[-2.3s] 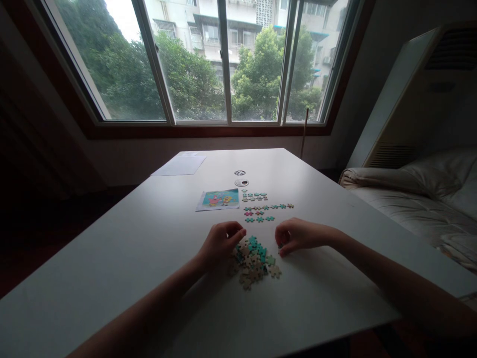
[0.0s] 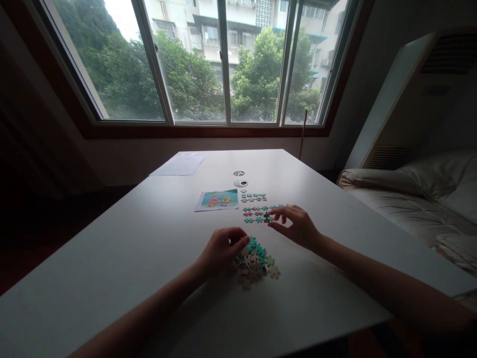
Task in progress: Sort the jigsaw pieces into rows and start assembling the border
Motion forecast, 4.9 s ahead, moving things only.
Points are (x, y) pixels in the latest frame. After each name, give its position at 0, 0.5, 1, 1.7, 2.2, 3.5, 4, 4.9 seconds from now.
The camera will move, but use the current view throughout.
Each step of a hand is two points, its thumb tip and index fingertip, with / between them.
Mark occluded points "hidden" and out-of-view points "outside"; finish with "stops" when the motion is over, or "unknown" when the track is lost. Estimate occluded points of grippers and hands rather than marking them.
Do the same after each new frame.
dark multicolored jigsaw edge piece: (267, 217) (267, 215) (270, 202) (266, 198) hidden (268, 198) stops
pink and teal jigsaw piece: (274, 272) (274, 272) (274, 272) (274, 272) (274, 272) (261, 247) (259, 247) (260, 225)
left hand: (249, 237)/(248, 246) (248, 237)/(246, 245) (247, 236)/(245, 244) (246, 236)/(244, 244) (246, 234)/(243, 242) (253, 242)/(252, 248) (255, 248)/(252, 255) (249, 234)/(248, 241)
right hand: (270, 225)/(270, 216) (271, 223)/(270, 214) (273, 207)/(272, 201) (269, 200)/(268, 197) (266, 206)/(267, 206) (266, 247)/(265, 249) (263, 245)/(263, 248) (269, 226)/(268, 226)

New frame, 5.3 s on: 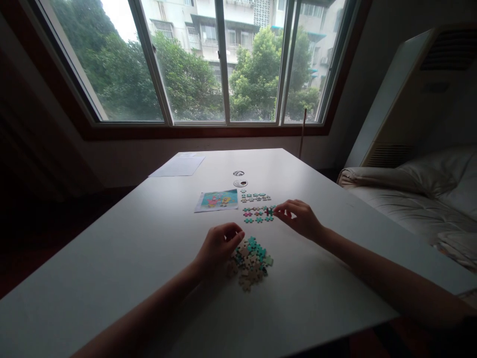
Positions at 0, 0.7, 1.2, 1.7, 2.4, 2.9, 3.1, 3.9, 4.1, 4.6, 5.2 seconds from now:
olive green jigsaw edge piece: hidden hidden (269, 261) (273, 260) (276, 260) (275, 258) (276, 257) (257, 237) (256, 233) (258, 229) (262, 215)
left hand: (243, 234)/(242, 240) (244, 233)/(243, 239) (243, 233)/(242, 239) (244, 234)/(243, 241) (246, 236)/(245, 242) (247, 238)/(246, 244) (250, 240)/(249, 245) (256, 240)/(253, 247) (256, 237)/(253, 244) (254, 237)/(253, 242) (243, 235)/(242, 242)
right hand: (276, 214)/(275, 214) (274, 215)/(268, 215) (271, 230)/(271, 230) (277, 269)/(274, 256) (281, 269)/(279, 259) (281, 266)/(273, 257) (282, 268)/(275, 257) (261, 235)/(262, 231) (265, 232)/(264, 231) (267, 230)/(265, 230) (271, 215)/(269, 215)

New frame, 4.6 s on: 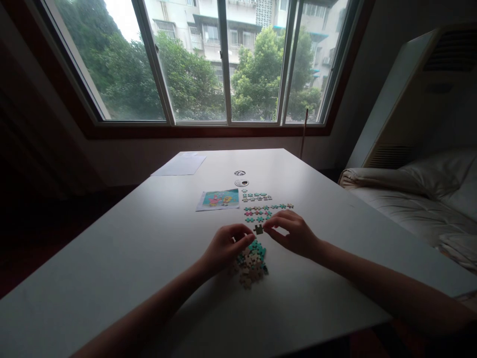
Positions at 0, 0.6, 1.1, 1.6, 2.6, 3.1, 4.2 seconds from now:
olive green jigsaw edge piece: (259, 229) (263, 215) (275, 197) stops
green jigsaw edge piece: hidden hidden hidden hidden (253, 239) (251, 237) (267, 211)
left hand: (255, 236)/(253, 241) (244, 235)/(243, 241) (242, 233)/(241, 240) (242, 233)/(242, 240) (251, 247)/(251, 248) (249, 239)/(249, 245) (244, 239)/(242, 246)
right hand: (268, 230)/(266, 230) (271, 215)/(270, 215) (278, 196)/(279, 196) (275, 197)/(274, 196) (257, 243)/(260, 240) (259, 245)/(255, 233) (272, 217)/(273, 211)

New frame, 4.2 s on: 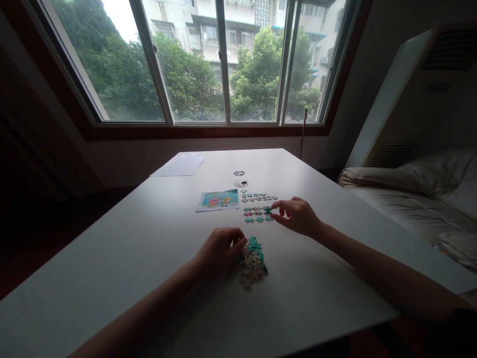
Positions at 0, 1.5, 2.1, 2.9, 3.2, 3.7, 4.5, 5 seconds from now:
green jigsaw edge piece: (268, 211) (264, 192) (268, 194) stops
teal green jigsaw piece: hidden hidden (259, 249) (262, 251) (264, 247) (252, 238) (250, 232) (270, 200)
left hand: (244, 239)/(242, 247) (241, 235)/(240, 242) (239, 234)/(238, 241) (242, 236)/(240, 244) (243, 236)/(241, 243) (249, 243)/(250, 249) (248, 235)/(246, 242) (238, 230)/(238, 234)
right hand: (272, 217)/(273, 211) (262, 196)/(260, 195) (263, 248)/(260, 244) (271, 254)/(260, 250) (272, 253)/(267, 245) (256, 241)/(257, 235) (257, 234)/(257, 233) (277, 202)/(276, 202)

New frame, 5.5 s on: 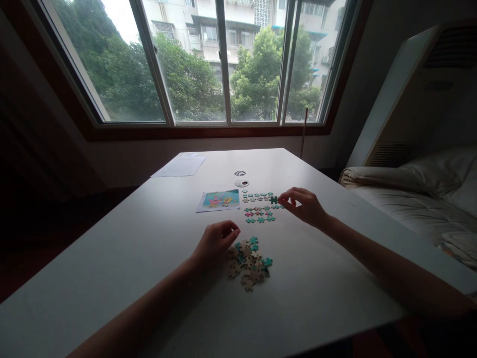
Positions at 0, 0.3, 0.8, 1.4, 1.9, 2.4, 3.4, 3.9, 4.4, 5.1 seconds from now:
teal green jigsaw piece: (274, 200) (276, 201) (282, 218) stops
turquoise jigsaw corner piece: (253, 240) (253, 240) (253, 240) (253, 240) (253, 240) (265, 242) (266, 240) (267, 241) (267, 243) (255, 236)
left hand: (238, 231)/(239, 235) (239, 231)/(239, 236) (239, 232)/(240, 236) (240, 231)/(241, 236) (242, 232)/(242, 236) (242, 233)/(243, 237) (245, 238)/(247, 240) (247, 239)/(250, 241) (248, 238)/(251, 241) (251, 235)/(252, 240)
right hand: (281, 202)/(279, 203) (282, 202)/(280, 203) (285, 219)/(284, 218) (287, 218)/(286, 218) (265, 244)/(253, 237) (268, 246)/(264, 242) (268, 247)/(267, 238) (270, 249)/(268, 238) (269, 251)/(266, 242) (257, 232)/(256, 224)

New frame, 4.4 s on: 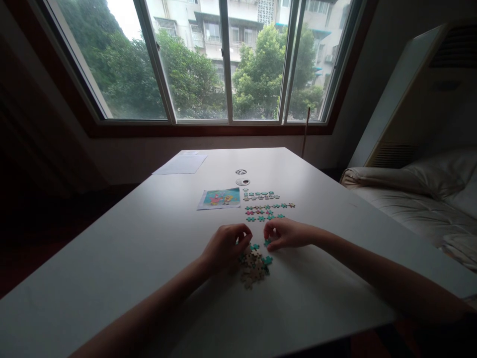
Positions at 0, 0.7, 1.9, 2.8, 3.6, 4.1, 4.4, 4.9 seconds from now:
turquoise jigsaw corner piece: (268, 243) (255, 235) (268, 211) (249, 188) stops
dark green jigsaw piece: hidden hidden hidden hidden hidden (255, 252) (259, 248) (256, 234)
left hand: (248, 237)/(251, 241) (251, 235)/(252, 239) (241, 233)/(242, 237) (230, 232)/(232, 235) (228, 228)/(230, 231) (237, 233)/(239, 236) (242, 236)/(244, 238) (254, 235)/(253, 239)
right hand: (269, 251)/(267, 241) (258, 232)/(257, 223) (276, 213)/(275, 213) (252, 188)/(252, 188) (249, 210)/(247, 210) (260, 259)/(254, 253) (261, 248)/(260, 248) (258, 232)/(258, 236)

